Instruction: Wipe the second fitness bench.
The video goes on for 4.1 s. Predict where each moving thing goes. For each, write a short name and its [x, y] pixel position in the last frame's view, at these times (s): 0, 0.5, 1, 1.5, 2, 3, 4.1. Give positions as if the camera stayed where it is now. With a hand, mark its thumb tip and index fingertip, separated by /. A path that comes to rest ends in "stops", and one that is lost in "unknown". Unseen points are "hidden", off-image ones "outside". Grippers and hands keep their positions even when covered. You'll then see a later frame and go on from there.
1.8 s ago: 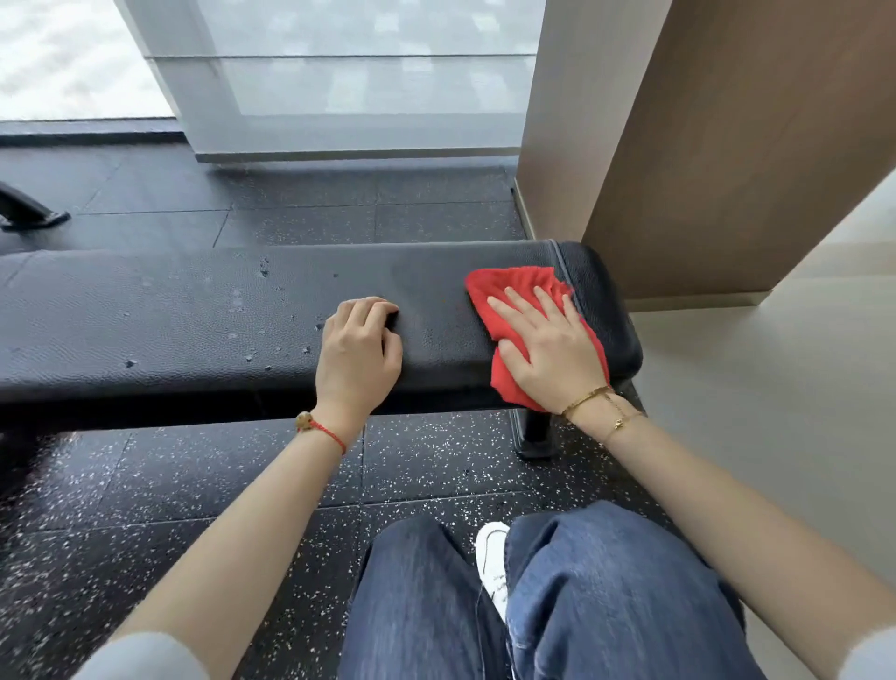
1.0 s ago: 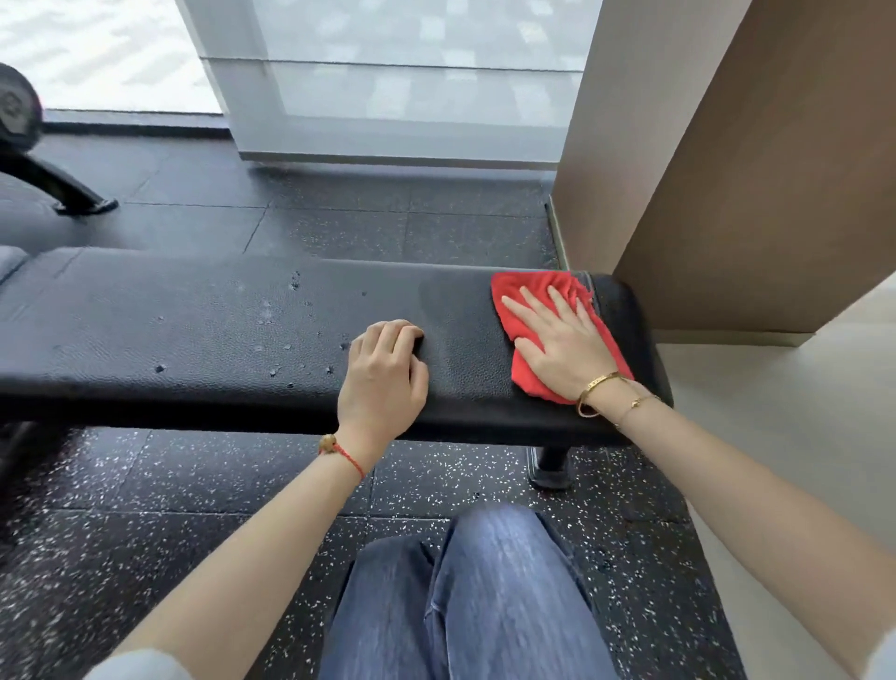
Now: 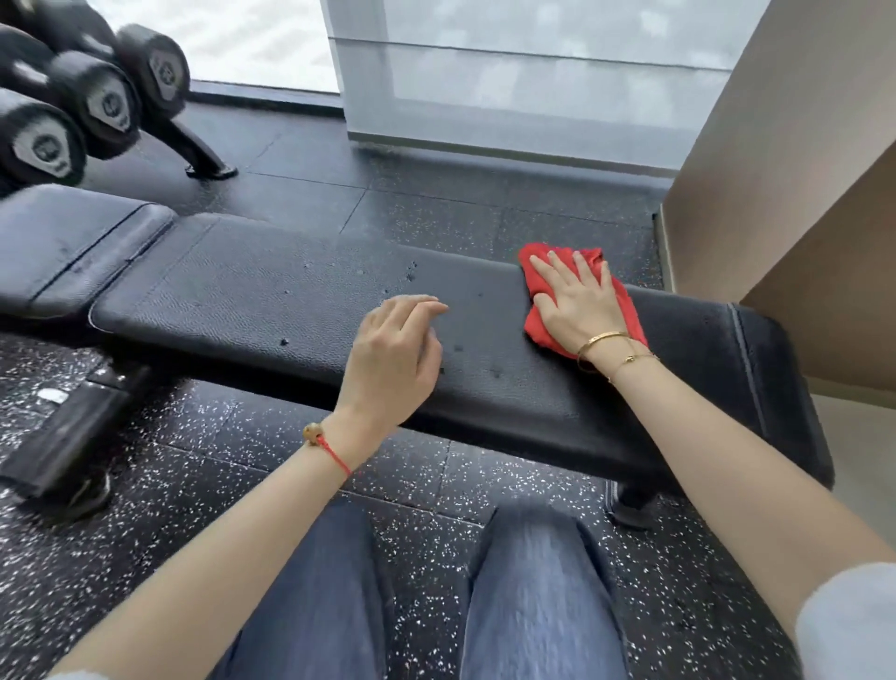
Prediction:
red cleaning cloth: [575, 299] [542, 353] [498, 345] [431, 335] [400, 308] [570, 339] [546, 371]
left hand: [425, 332]/[436, 312] [342, 317]/[352, 305] [336, 323]/[349, 311] [335, 323]/[349, 308] [332, 321]/[350, 306] [336, 325]/[349, 306] [336, 327]/[349, 307]
right hand: [539, 293]/[536, 256] [503, 344]/[513, 302] [466, 336]/[475, 295] [400, 340]/[399, 291] [367, 313]/[366, 268] [532, 327]/[554, 289] [512, 367]/[523, 320]

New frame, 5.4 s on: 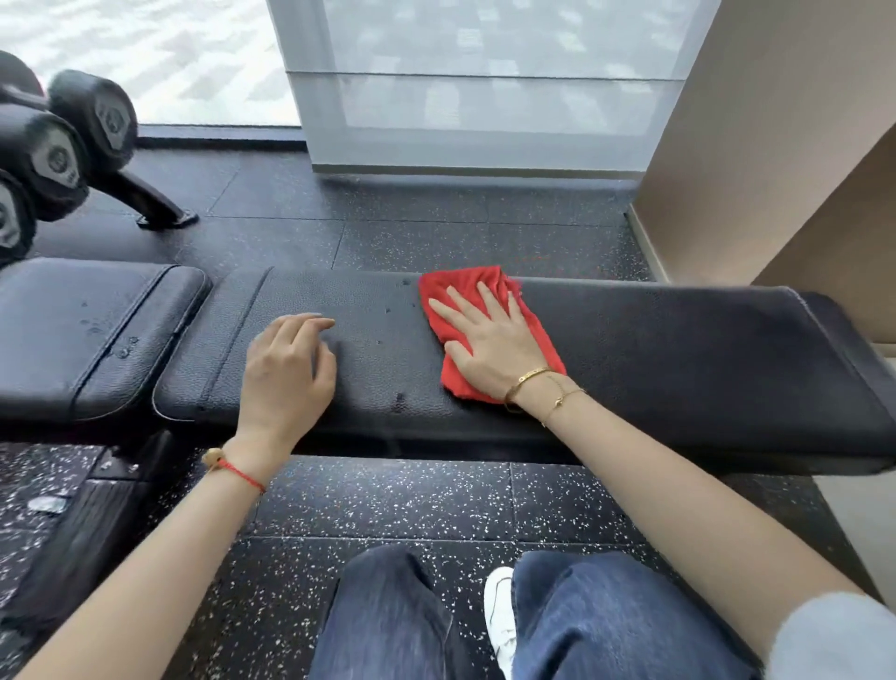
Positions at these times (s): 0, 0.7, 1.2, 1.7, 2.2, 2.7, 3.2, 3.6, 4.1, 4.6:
red cleaning cloth: [487, 332] [398, 365] [410, 327] [449, 309] [536, 324] [447, 360] [391, 358] [492, 307] [494, 351] [508, 357]
right hand: [448, 340]/[435, 297] [358, 382]/[339, 334] [367, 337]/[358, 293] [405, 308]/[403, 270] [501, 328]/[496, 286] [409, 368]/[399, 320] [343, 370]/[335, 321] [454, 307]/[456, 269] [465, 362]/[449, 317] [471, 372]/[457, 324]

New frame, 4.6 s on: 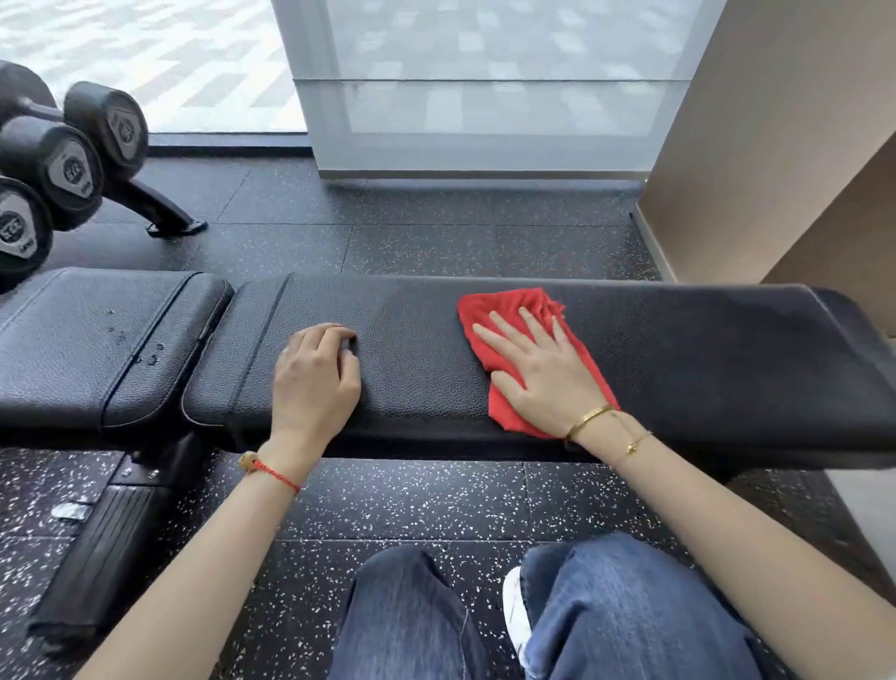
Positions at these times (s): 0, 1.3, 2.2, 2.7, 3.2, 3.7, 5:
red cleaning cloth: [531, 359] [730, 392] [811, 363] [850, 368] [795, 348] [887, 410] [548, 314]
left hand: [344, 356]/[349, 339] [615, 382]/[611, 361] [617, 381]/[616, 356] [617, 382]/[618, 355] [619, 382]/[620, 355] [622, 383]/[619, 357] [418, 355]/[423, 335]
right hand: [495, 373]/[479, 326] [693, 385]/[694, 340] [773, 362]/[765, 320] [809, 364]/[797, 324] [754, 346]/[741, 307] [849, 413]/[851, 369] [508, 311]/[500, 276]

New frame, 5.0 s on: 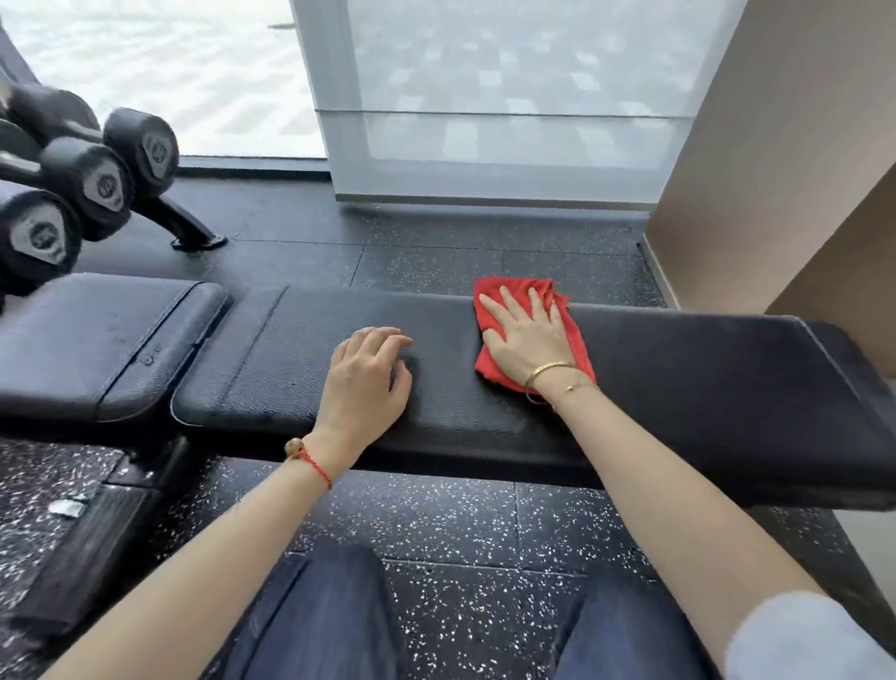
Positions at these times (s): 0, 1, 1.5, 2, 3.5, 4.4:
red cleaning cloth: [529, 334] [387, 356] [380, 338] [355, 352] [410, 359] [445, 389]
left hand: [395, 367]/[403, 348] [233, 350]/[246, 333] [231, 357]/[249, 334] [225, 355]/[248, 333] [245, 357]/[257, 337] [318, 358]/[329, 341]
right hand: [489, 329]/[484, 295] [345, 352]/[350, 311] [344, 334]/[352, 295] [323, 356]/[326, 313] [373, 362]/[377, 316] [417, 392]/[417, 344]

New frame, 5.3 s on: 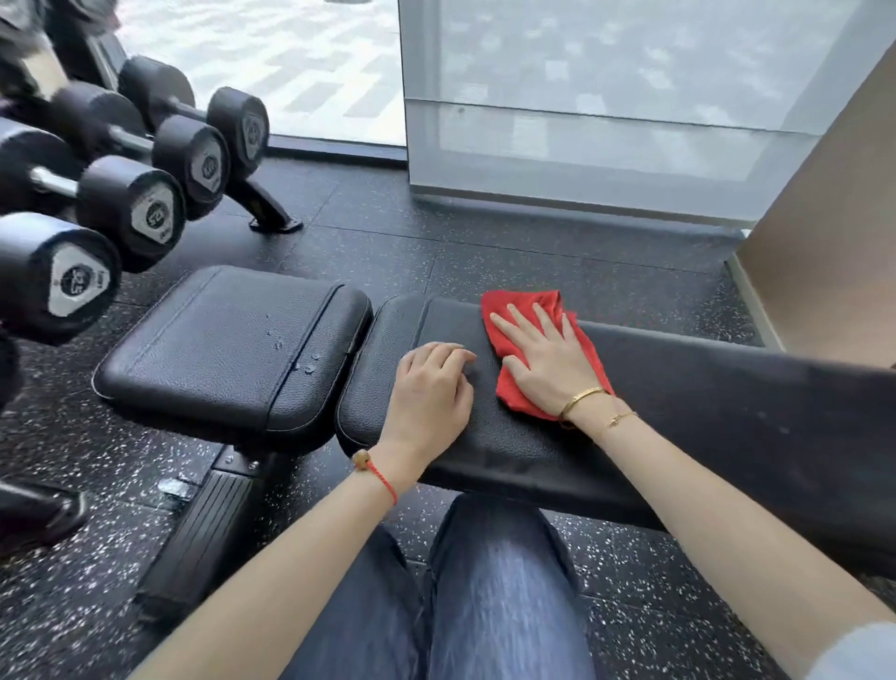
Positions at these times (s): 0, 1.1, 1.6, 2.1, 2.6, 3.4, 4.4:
red cleaning cloth: [540, 352] [346, 357] [308, 330] [281, 315] [271, 311] [288, 349] [297, 303]
left hand: [458, 381]/[470, 366] [197, 352]/[194, 323] [177, 337]/[178, 319] stops
right hand: [507, 356]/[495, 313] [318, 380]/[282, 346] [270, 348]/[244, 314] [243, 330]/[224, 293] [230, 326]/[213, 289] [254, 368]/[234, 326] [255, 313]/[245, 278]

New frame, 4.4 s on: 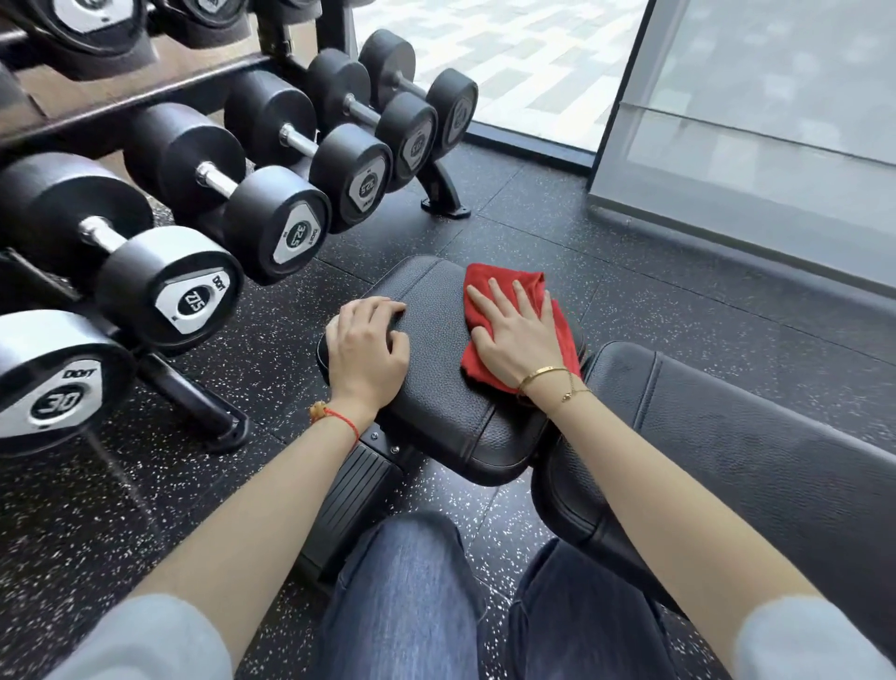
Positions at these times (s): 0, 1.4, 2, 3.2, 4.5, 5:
red cleaning cloth: [517, 327] [433, 300] [505, 323] [646, 385] [831, 538] [724, 533]
left hand: [394, 335]/[400, 312] [325, 334]/[331, 308] [415, 330]/[420, 306] [463, 348]/[470, 325] [588, 421]/[596, 390] [583, 427]/[593, 391]
right hand: [474, 326]/[471, 286] [392, 298]/[387, 266] [469, 323]/[472, 283] [603, 378]/[612, 334] [774, 517]/[791, 461] [676, 513]/[690, 452]

